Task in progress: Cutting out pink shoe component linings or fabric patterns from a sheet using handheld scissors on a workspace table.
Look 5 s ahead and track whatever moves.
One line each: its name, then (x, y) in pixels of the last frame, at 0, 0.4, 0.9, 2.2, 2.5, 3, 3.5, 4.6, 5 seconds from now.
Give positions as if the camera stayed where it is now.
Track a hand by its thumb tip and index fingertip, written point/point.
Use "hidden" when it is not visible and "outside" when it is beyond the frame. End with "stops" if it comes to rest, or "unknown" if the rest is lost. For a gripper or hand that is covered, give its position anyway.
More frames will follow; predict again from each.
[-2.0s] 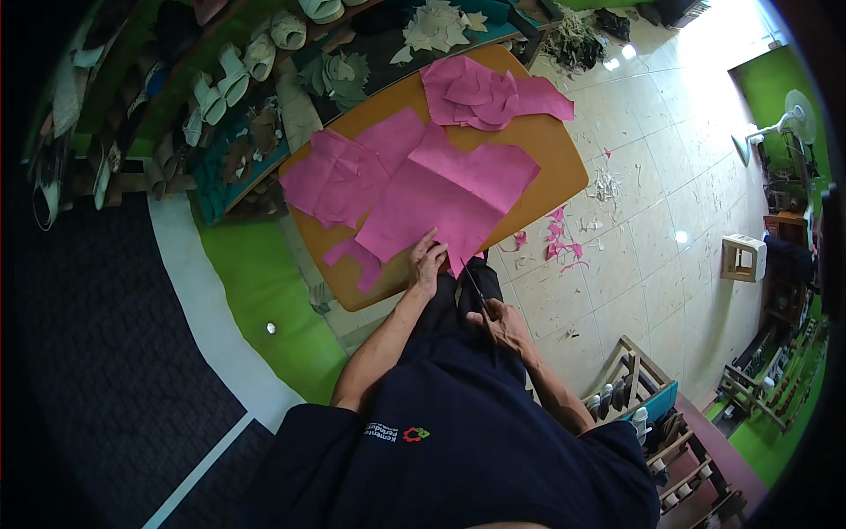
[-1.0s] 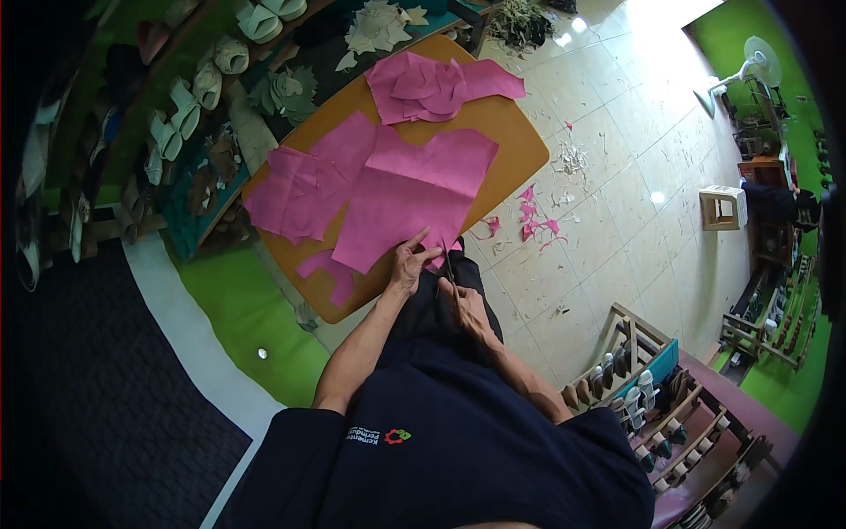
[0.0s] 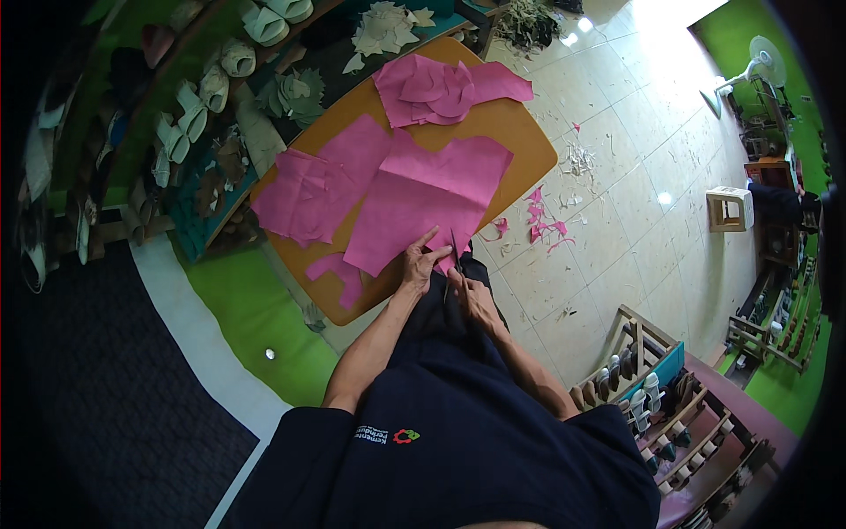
scissors: (460, 268) (458, 271) (452, 268) (448, 237) (452, 235) (448, 229) (451, 220) (433, 214) (414, 220)
left hand: (449, 252)/(439, 227) (441, 247)/(430, 224) (435, 244)/(421, 222) (421, 233)/(404, 199) (424, 232)/(407, 194) (417, 225)/(397, 186) (417, 221)/(399, 179) (405, 212)/(389, 182) (387, 221)/(371, 199)
right hand: (452, 274)/(459, 295) (451, 274)/(459, 301) (451, 276)/(462, 300) (448, 248)/(472, 263) (452, 246)/(477, 257) (449, 242)/(471, 250) (450, 237)/(476, 239) (433, 226)/(457, 241) (412, 225)/(437, 247)

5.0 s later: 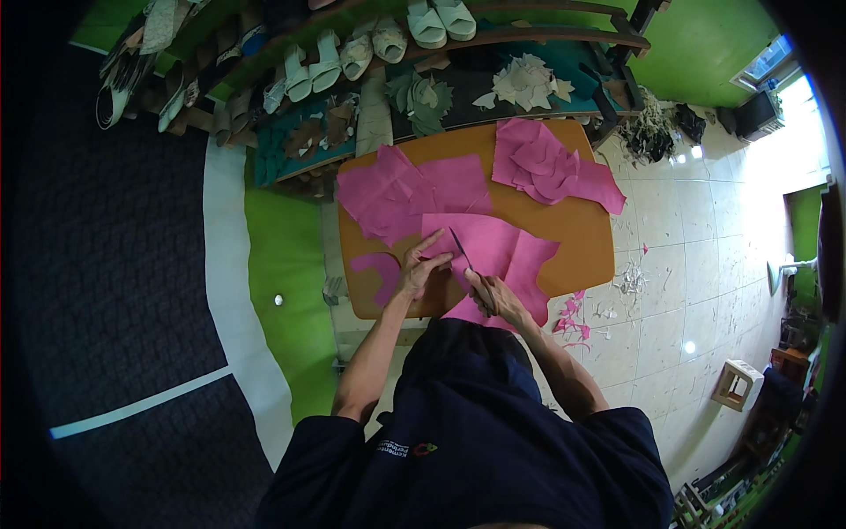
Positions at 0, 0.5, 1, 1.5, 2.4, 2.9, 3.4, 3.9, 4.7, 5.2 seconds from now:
scissors: (472, 268) (451, 298) (456, 303) (460, 298) (461, 298) (455, 290) (464, 289) (511, 305) (542, 241) (571, 247)
large pink fabric sheet: (494, 259) (478, 274) (484, 276) (485, 262) (490, 257) (489, 256) (484, 261) stops
curved pink fabric cutout: hidden hidden hidden hidden hidden hidden (391, 278) (410, 265) (419, 262) (413, 281)
left hand: (450, 257)/(446, 230) (416, 267)/(419, 239) (428, 286)/(456, 261) (434, 275)/(456, 242) (441, 276)/(461, 236) (438, 278)/(453, 221) (395, 262)/(404, 218) (451, 298)/(454, 288) (412, 272)/(409, 241) (394, 281)/(410, 263)
right hand: (469, 273)/(478, 300) (450, 314)/(467, 326) (451, 322)/(464, 333) (452, 312)/(461, 332) (454, 313)/(463, 334) (446, 301)/(457, 321) (453, 298)/(466, 320) (500, 310)/(506, 335) (545, 260)/(558, 250) (562, 261)/(569, 265)

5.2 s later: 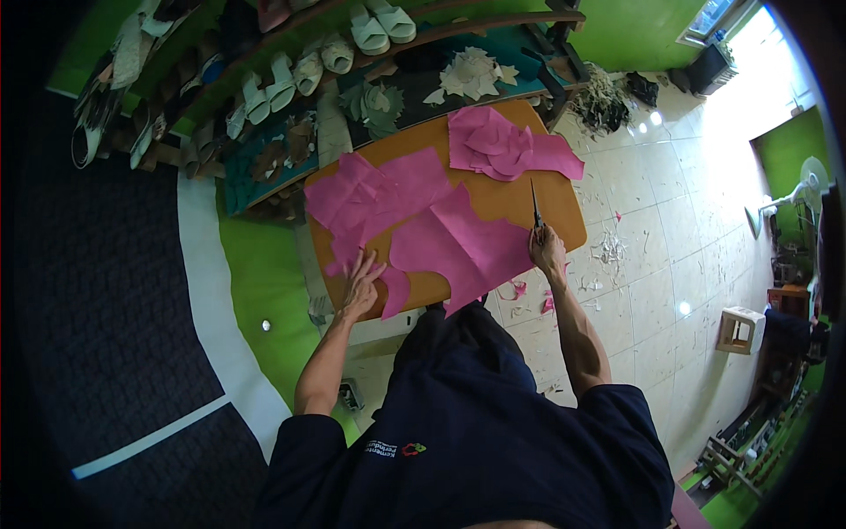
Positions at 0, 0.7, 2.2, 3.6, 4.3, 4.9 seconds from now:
scissors: (538, 220) (540, 278) (500, 327) (487, 312) (483, 310) (482, 300)
large pink fabric sheet: (460, 246) (473, 250) (486, 255) (479, 263) (477, 258) (471, 251)
left hand: (372, 282)/(384, 263) (474, 299)/(472, 286) (492, 300)/(493, 277) (474, 288)/(470, 263) (464, 290)/(464, 260) (459, 282)/(463, 247)
right hand: (532, 234)/(540, 236) (531, 295)/(541, 303) (493, 333)/(491, 357) (485, 316)/(483, 343) (479, 316)/(487, 338) (475, 306)/(481, 326)

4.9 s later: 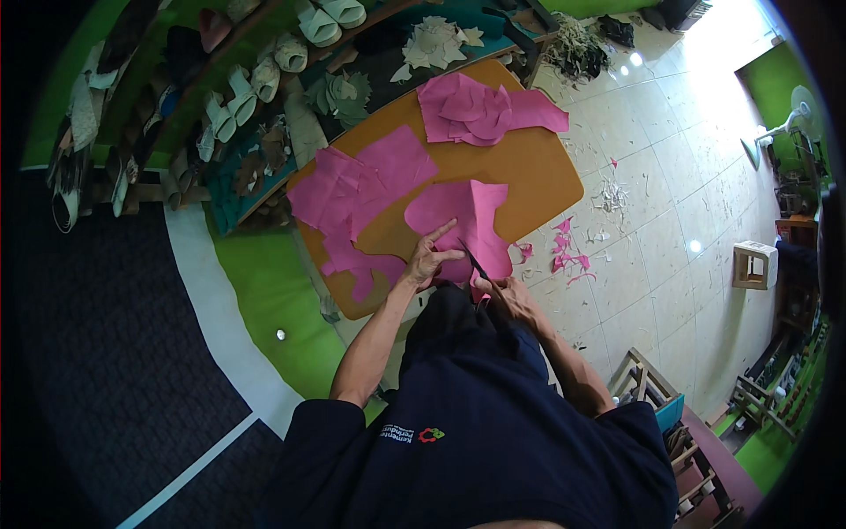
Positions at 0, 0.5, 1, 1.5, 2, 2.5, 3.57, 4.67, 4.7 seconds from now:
scissors: (484, 274) (484, 268) (479, 259) (480, 259) (466, 252) (459, 245) stops
left hand: (459, 259)/(456, 222) (450, 247)/(447, 209) (454, 248)/(453, 206) (455, 246)/(453, 201) (444, 245)/(444, 204) (433, 236)/(433, 202) (412, 235)/(423, 204) (426, 235)/(429, 190) (427, 235)/(429, 190)
right hand: (477, 282)/(488, 301) (478, 283)/(491, 290) (475, 276)/(492, 288) (476, 273)/(491, 289) (463, 269)/(478, 278) (455, 260)/(470, 272) (451, 267)/(473, 278) (449, 259)/(467, 277) (449, 260)/(467, 277)

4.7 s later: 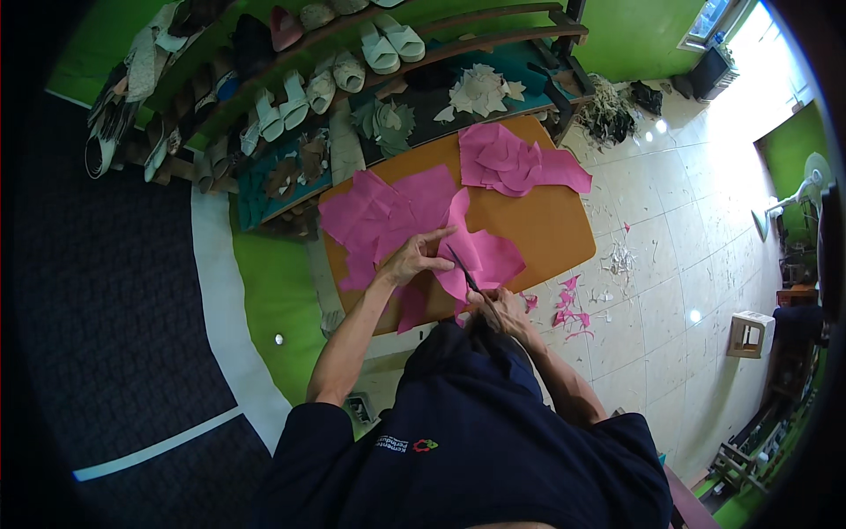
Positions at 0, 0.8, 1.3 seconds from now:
scissors: (472, 283) (453, 279) (506, 295)
left hand: (449, 269)/(458, 228) (414, 279)/(404, 227) (420, 282)/(421, 262)
right hand: (467, 294)/(479, 314) (448, 293)/(464, 309) (497, 302)/(513, 321)

